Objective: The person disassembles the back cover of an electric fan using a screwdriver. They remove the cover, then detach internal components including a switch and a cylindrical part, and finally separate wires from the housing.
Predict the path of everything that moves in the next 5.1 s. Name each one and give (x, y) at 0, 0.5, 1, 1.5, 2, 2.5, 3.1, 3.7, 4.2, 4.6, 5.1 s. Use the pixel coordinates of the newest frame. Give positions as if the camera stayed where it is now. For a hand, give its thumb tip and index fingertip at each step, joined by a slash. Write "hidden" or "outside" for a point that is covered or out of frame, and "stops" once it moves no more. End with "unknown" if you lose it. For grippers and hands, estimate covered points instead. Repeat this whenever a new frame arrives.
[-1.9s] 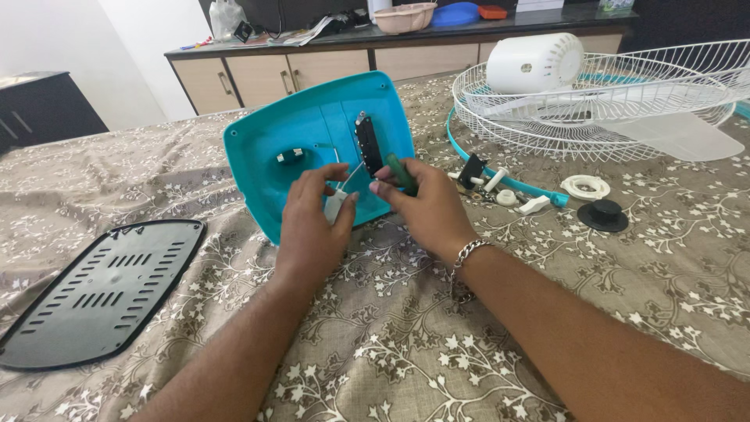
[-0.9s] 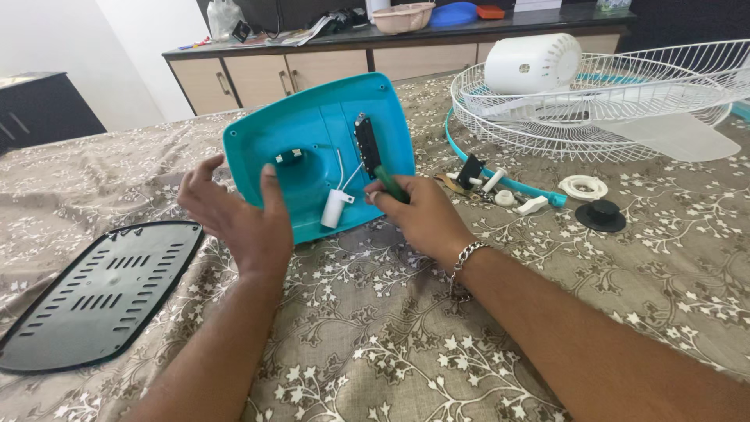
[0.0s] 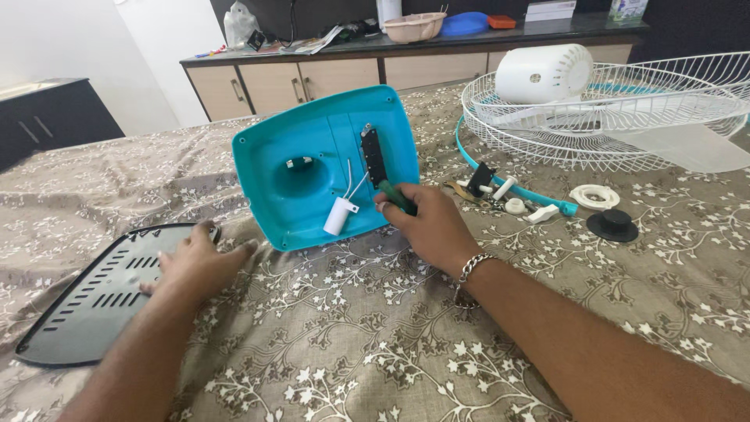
green-handled screwdriver: (396, 197) (387, 203) (385, 203) (371, 230) (411, 179) (430, 171) (414, 186) (399, 215) (412, 212) (405, 215) (400, 220)
left hand: (253, 245)/(206, 226) (262, 237)/(229, 236) (350, 236)/(349, 217) (321, 248)/(316, 243) (182, 283)/(173, 275) (180, 181)/(169, 183) (383, 191)/(351, 141) (371, 183)/(349, 143) (357, 127)/(358, 77) (365, 181)/(367, 123) (368, 183)/(364, 127)
right hand: (383, 208)/(381, 201) (371, 214)/(369, 208) (361, 221)/(361, 219) (359, 248)/(339, 240) (391, 187)/(377, 189) (438, 148)/(427, 181) (417, 185)/(415, 175) (395, 197)/(389, 215) (408, 196)/(391, 203) (401, 198)/(383, 210) (393, 203)/(380, 215)

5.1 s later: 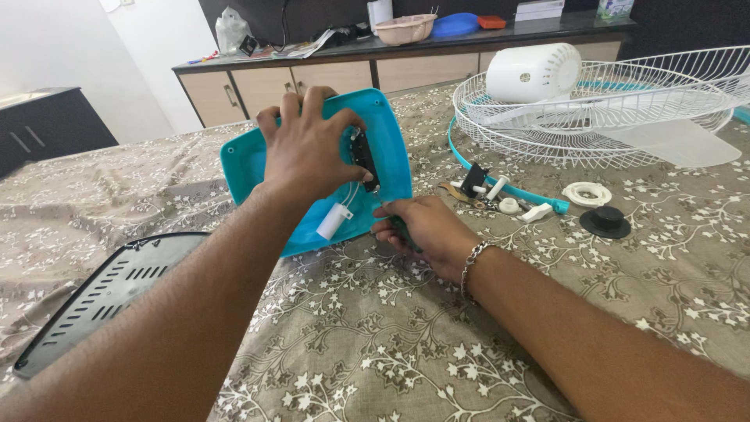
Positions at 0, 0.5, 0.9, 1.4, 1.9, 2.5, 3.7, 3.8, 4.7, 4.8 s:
green-handled screwdriver: (396, 223) (394, 222) (396, 223) (392, 196) (382, 194) (381, 188) (386, 190) stops
left hand: (363, 186)/(358, 131) (365, 186)/(360, 130) (366, 186)/(361, 130) (363, 173)/(360, 130) (361, 172)/(359, 132) (361, 169)/(354, 132) (367, 172)/(362, 132) stops
right hand: (389, 205)/(377, 218) (388, 209)/(379, 218) (390, 206)/(381, 217) (390, 206)/(397, 226) (385, 199)/(404, 214) (395, 194)/(389, 190) (377, 194)/(393, 198) stops

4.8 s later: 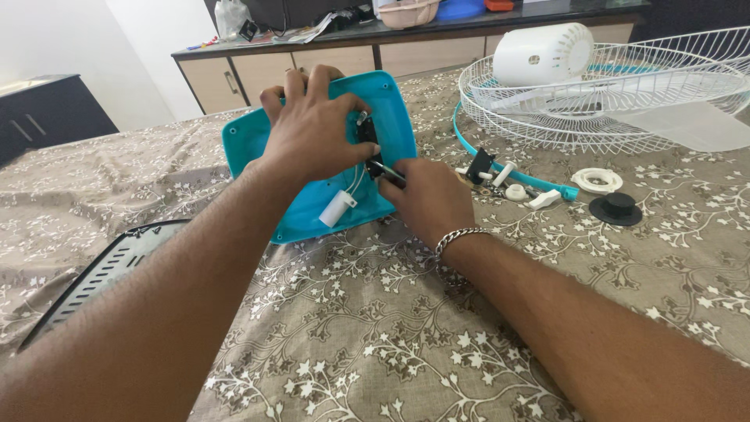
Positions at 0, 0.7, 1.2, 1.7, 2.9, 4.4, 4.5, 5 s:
right hand: (380, 183)/(398, 186) (380, 190)/(392, 181) (379, 193)/(391, 177) (377, 189)/(395, 182) (378, 193)/(387, 182) (377, 188)/(397, 182) (379, 189)/(397, 180) (382, 192)/(387, 172)

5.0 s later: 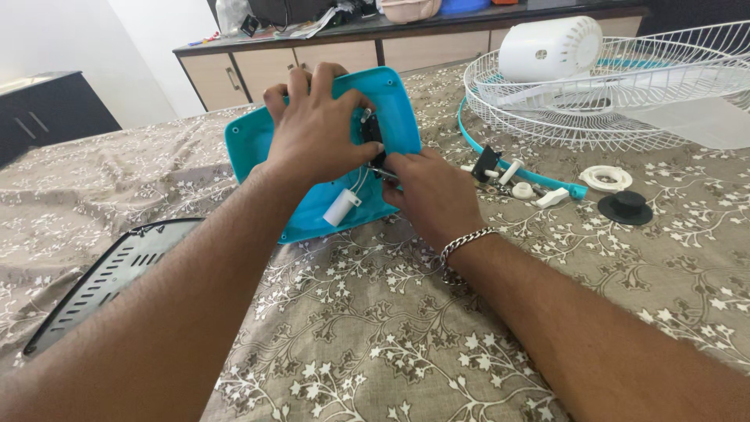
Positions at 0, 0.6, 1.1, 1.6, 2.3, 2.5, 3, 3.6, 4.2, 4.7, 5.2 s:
green-handled screwdriver: (389, 176) (392, 175) (385, 179) (392, 179) (404, 199) (402, 198) (419, 188) (399, 182) (389, 124) (400, 123) (397, 121)
left hand: (374, 156)/(364, 110) (372, 157)/(363, 110) (369, 157)/(362, 109) (369, 148)/(370, 106) (350, 190)/(345, 180) (309, 230)/(309, 225) (171, 271)/(169, 277) (209, 143)/(200, 129) (369, 127)/(363, 107) (365, 129)/(363, 112) (368, 126)/(362, 115)
right hand: (385, 191)/(390, 171) (381, 186)/(391, 174) (384, 191)/(384, 179) (380, 192)/(380, 174) (372, 177)/(356, 187) (369, 176)/(353, 185) (383, 165)/(397, 184) (397, 166)/(383, 166) (396, 128)/(394, 148) (386, 126)/(397, 121) (384, 122)/(394, 117)

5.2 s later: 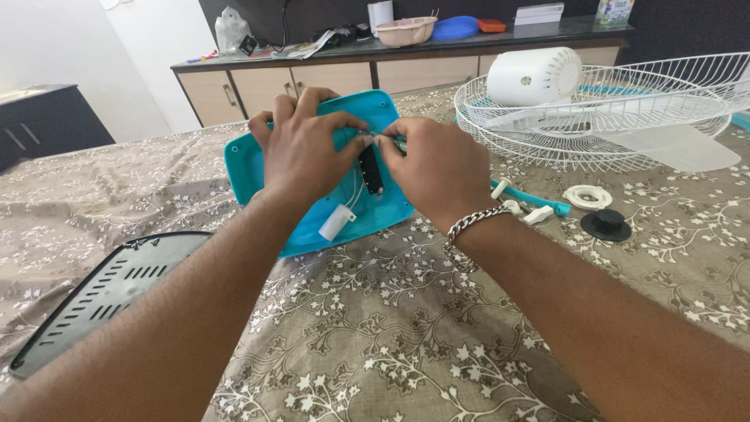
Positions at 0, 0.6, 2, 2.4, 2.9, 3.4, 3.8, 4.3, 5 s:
green-handled screwdriver: (393, 141) (392, 141) (369, 149) (382, 144) (381, 147) (385, 148) (383, 140) stops
right hand: (380, 141)/(390, 136) (378, 142)/(389, 139) (366, 157)/(357, 131) (374, 151)/(375, 134) (381, 156)/(377, 143) (383, 161)/(372, 139) (376, 149)/(383, 141) (370, 148)/(380, 146) (369, 141)/(379, 140)

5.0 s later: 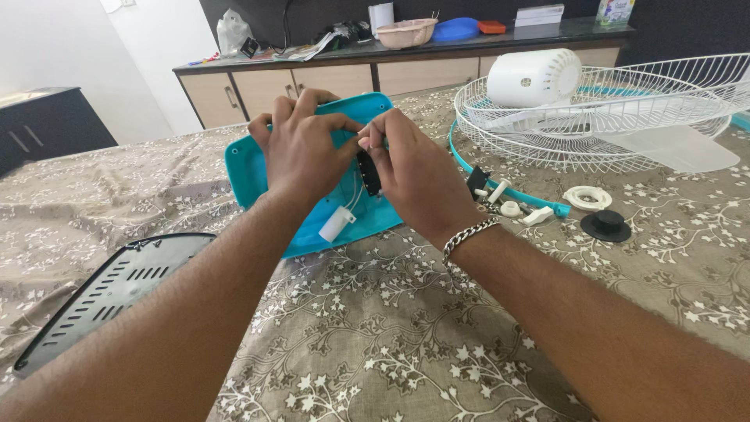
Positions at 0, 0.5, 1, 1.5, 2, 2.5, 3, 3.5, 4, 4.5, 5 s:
green-handled screwdriver: (381, 141) (372, 136) (372, 136) (371, 136) (370, 135) (371, 135) (373, 133) (376, 130) (379, 136) (372, 136) (359, 138)
right hand: (369, 142)/(380, 141) (355, 142)/(378, 132) (354, 155)/(346, 136) (369, 144)/(346, 117) (363, 156)/(360, 113) (364, 148)/(359, 119) (366, 141)/(351, 114) (378, 144)/(369, 121) (371, 147)/(352, 112) (379, 146)/(360, 130) (362, 154)/(345, 128)

